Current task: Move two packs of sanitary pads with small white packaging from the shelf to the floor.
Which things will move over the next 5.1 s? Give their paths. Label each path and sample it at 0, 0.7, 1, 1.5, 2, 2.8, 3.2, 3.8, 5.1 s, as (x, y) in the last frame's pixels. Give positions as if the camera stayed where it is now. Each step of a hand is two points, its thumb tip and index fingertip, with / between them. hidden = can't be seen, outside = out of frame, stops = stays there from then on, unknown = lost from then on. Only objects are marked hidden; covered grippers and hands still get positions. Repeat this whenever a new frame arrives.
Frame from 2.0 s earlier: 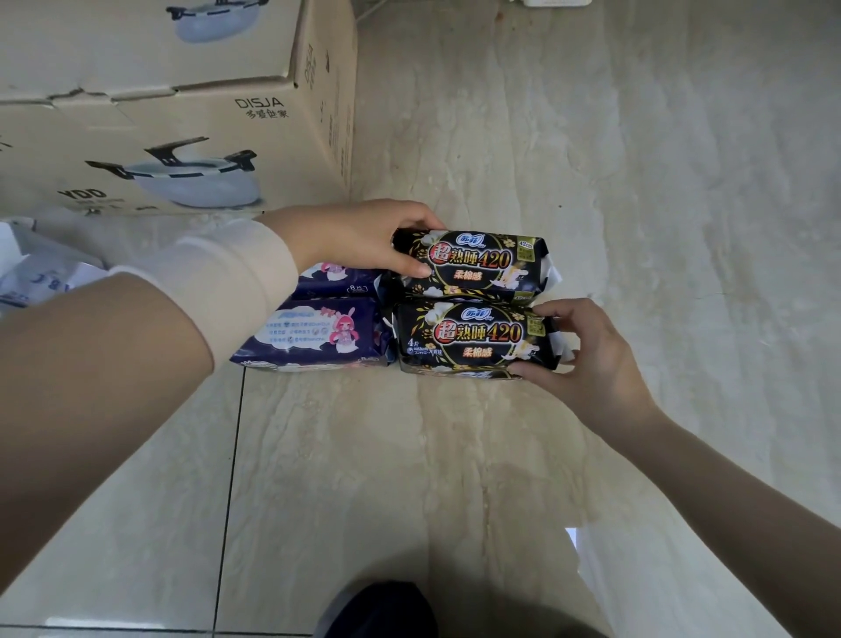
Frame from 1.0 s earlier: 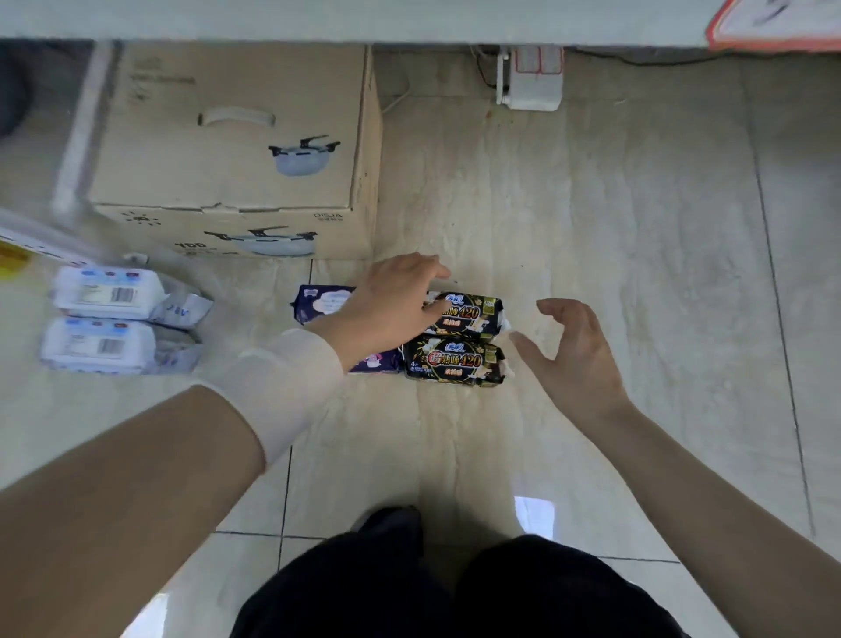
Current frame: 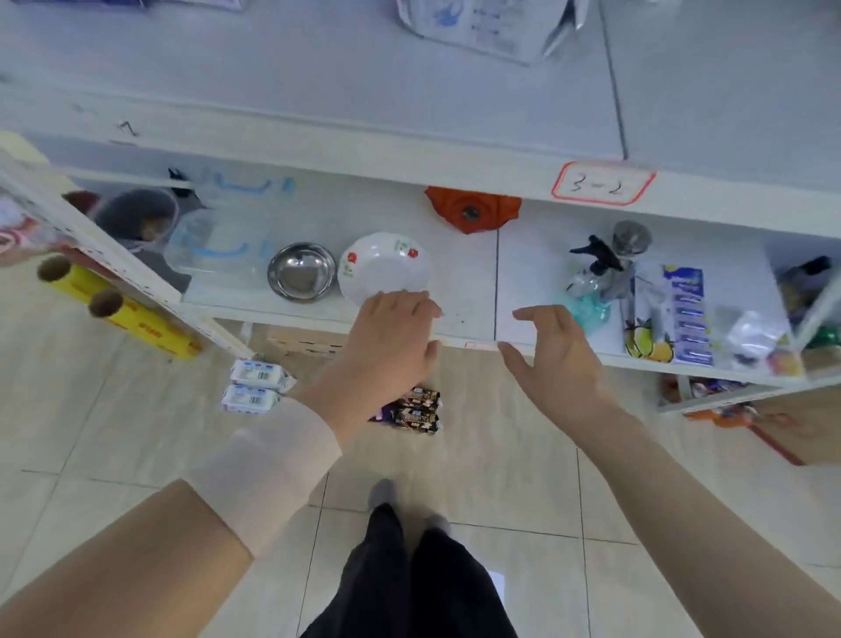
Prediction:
small white and yellow ABC pad pack: hidden outside outside outside outside outside outside outside (501, 111)
small white and yellow ABC pad pack: hidden outside outside outside outside outside outside outside (336, 104)
left hand: (443, 330)/(444, 294) (445, 115)/(456, 62) (429, 26)/outside outside outside outside outside outside (353, 123)/(331, 109)
right hand: (505, 336)/(518, 307) (555, 151)/(582, 111) (588, 30)/(616, 16) outside outside outside outside outside (513, 120)/(508, 123)

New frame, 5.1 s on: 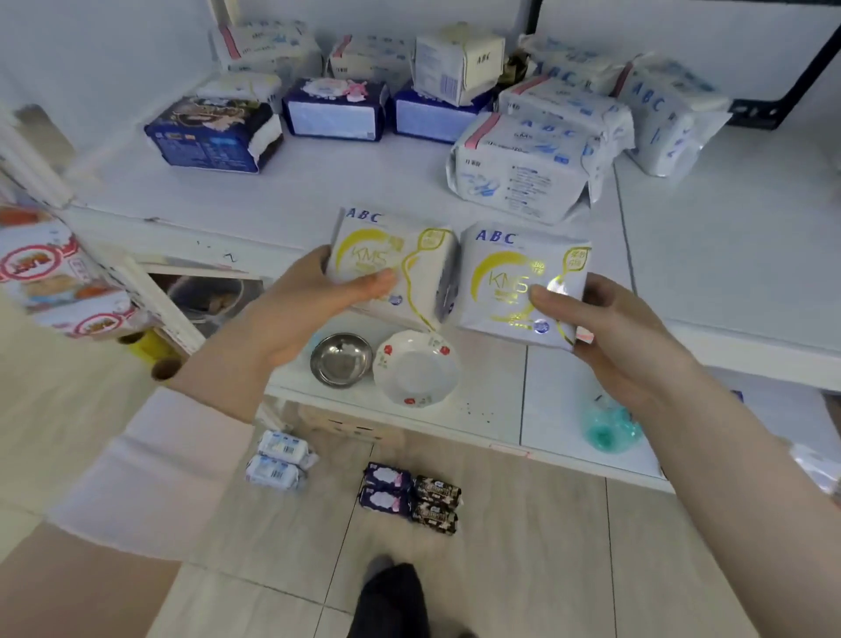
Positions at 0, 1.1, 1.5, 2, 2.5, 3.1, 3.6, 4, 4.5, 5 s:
small white and yellow ABC pad pack: (520, 284) (647, 628) (660, 601) (536, 542) (491, 513) (482, 514) (482, 510) (480, 507) stops
small white and yellow ABC pad pack: (392, 267) outside (569, 606) (493, 575) (479, 554) (477, 555) (478, 554) (476, 547) (475, 544) (474, 541)
left hand: (403, 282)/(387, 262) (552, 635)/(503, 561) (555, 614)/(524, 566) (487, 585)/(481, 563) (478, 569)/(469, 538) (479, 570)/(467, 535) (475, 549)/(467, 551) (472, 536)/(460, 537) (472, 532)/(462, 533) (468, 527)/(459, 532)
right hand: (529, 297)/(527, 289) outside/(668, 563) (679, 618)/(667, 571) (537, 555)/(553, 526) (494, 522)/(502, 500) (488, 520)/(491, 501) (491, 508)/(494, 500) (489, 503)/(493, 495) stops

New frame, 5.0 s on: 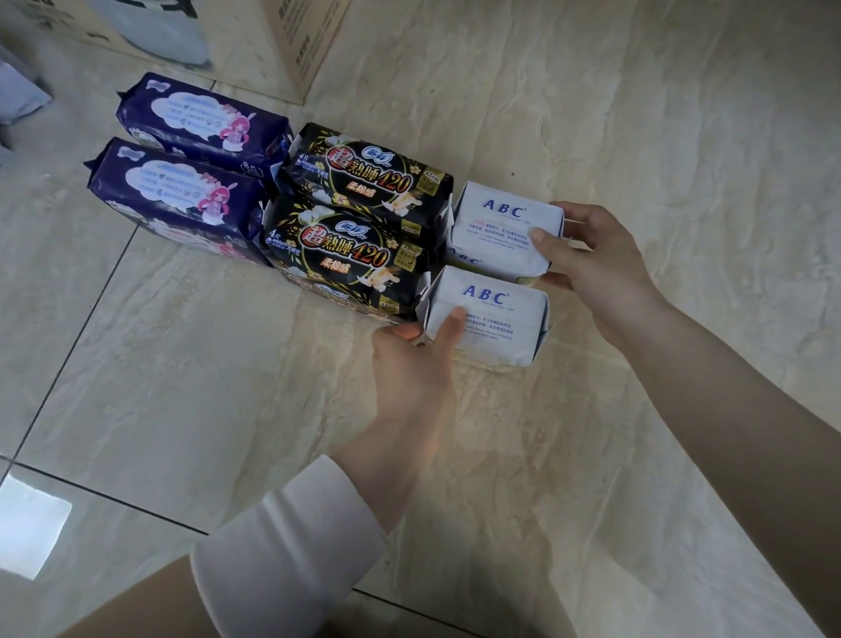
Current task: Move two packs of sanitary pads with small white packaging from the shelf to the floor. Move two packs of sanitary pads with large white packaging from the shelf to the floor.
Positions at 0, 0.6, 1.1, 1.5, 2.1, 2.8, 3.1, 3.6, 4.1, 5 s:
left hand: (465, 301)/(435, 321) (458, 302)/(429, 317) (434, 307)/(395, 331) unknown
right hand: (531, 226)/(546, 206) (530, 230)/(545, 210) (573, 218)/(615, 201) unknown

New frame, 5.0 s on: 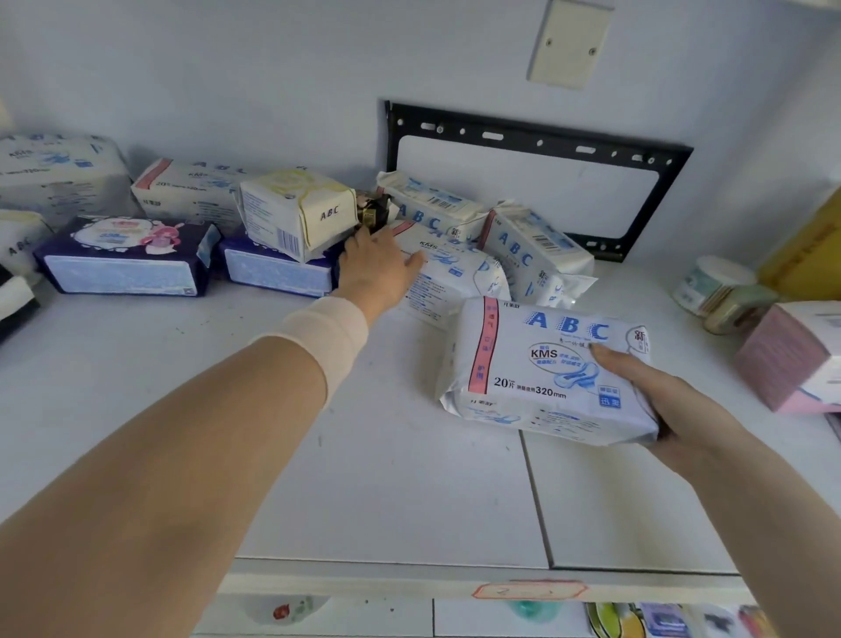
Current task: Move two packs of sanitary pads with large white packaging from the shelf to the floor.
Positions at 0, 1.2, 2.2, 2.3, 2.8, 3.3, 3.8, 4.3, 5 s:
large white and blue ABC pad pack: (549, 371) (555, 387) outside outside hidden hidden outside outside outside
large white and blue ABC pad pack: (444, 274) (452, 289) (155, 476) (94, 568) hidden hidden outside outside outside
left hand: (421, 251)/(384, 226) (443, 288)/(423, 295) (58, 505)/(81, 461) outside unknown
right hand: (588, 359)/(568, 361) (594, 374)/(571, 370) outside outside unknown

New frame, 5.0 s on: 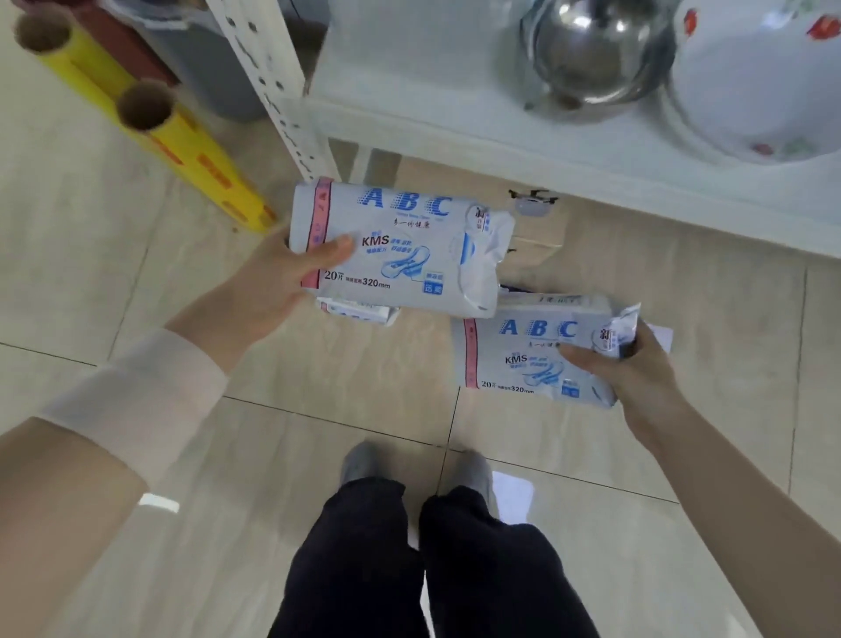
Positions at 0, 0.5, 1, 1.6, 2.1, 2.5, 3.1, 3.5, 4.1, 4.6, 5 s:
large white and blue ABC pad pack: (541, 349) (464, 294) (444, 290) (444, 284) (435, 284) (436, 284) (434, 306) (434, 306) (434, 306) (438, 297) (438, 294)
large white and blue ABC pad pack: (399, 249) (398, 323) (413, 345) (422, 351) (424, 352) (427, 352) (437, 347) (437, 345) (436, 330) (443, 329) (444, 328)
left hand: (362, 240)/(372, 219) (383, 324)/(381, 303) (399, 343)/(395, 325) (402, 348)/(401, 332) (404, 350)/(404, 332) (408, 349)/(407, 332) (417, 346)/(417, 325) (419, 343)/(419, 324) (426, 334)/(412, 303) (434, 340)/(423, 297) (417, 340)/(419, 304)
right hand: (559, 351)/(581, 321) (472, 297)/(494, 276) (451, 292)/(472, 269) (456, 288)/(475, 250) (446, 290)/(462, 254) (455, 298)/(467, 260) (451, 309)/(448, 295) (444, 337)/(441, 311) (458, 282)/(459, 271) (461, 271)/(461, 269) (457, 289)/(458, 268)

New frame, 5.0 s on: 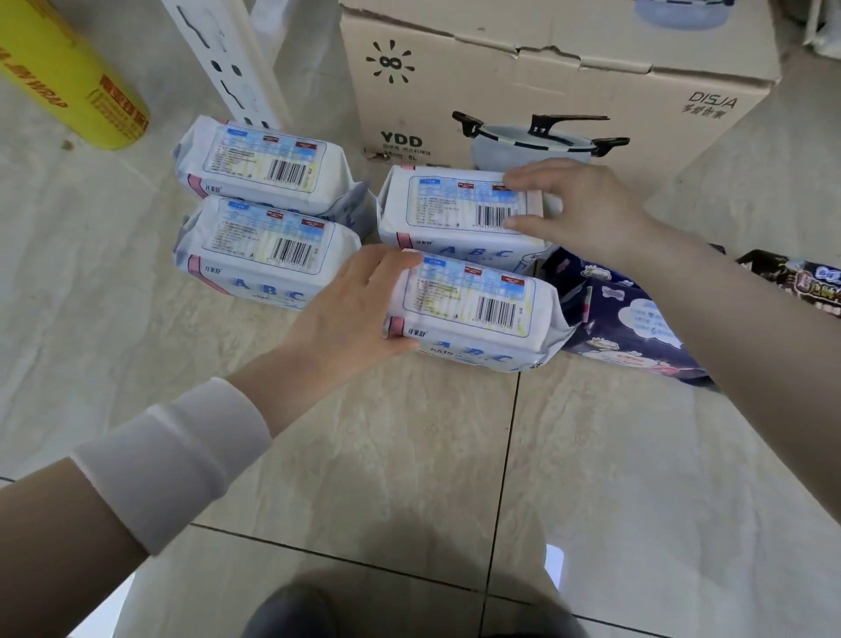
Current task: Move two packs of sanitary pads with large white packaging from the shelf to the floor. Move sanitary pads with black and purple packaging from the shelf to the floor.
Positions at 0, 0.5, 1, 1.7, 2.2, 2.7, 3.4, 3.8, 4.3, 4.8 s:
large white and blue ABC pad pack: (464, 213) (465, 212) (473, 217) (475, 216) (477, 217) (525, 205) stops
large white and blue ABC pad pack: (476, 309) (478, 311) (481, 307) (482, 308) (481, 308) (513, 301) (513, 301) (513, 301) (513, 301) hidden
left hand: (413, 343)/(417, 257) (405, 348)/(413, 264) (405, 347)/(413, 263) (412, 347)/(418, 262) (405, 349)/(412, 271) (431, 219)/(411, 184) unknown
right hand: (503, 222)/(501, 180) (507, 245)/(502, 190) (514, 248)/(508, 198) (514, 249)/(507, 200) (518, 253)/(511, 205) (566, 177)/(562, 140) unknown

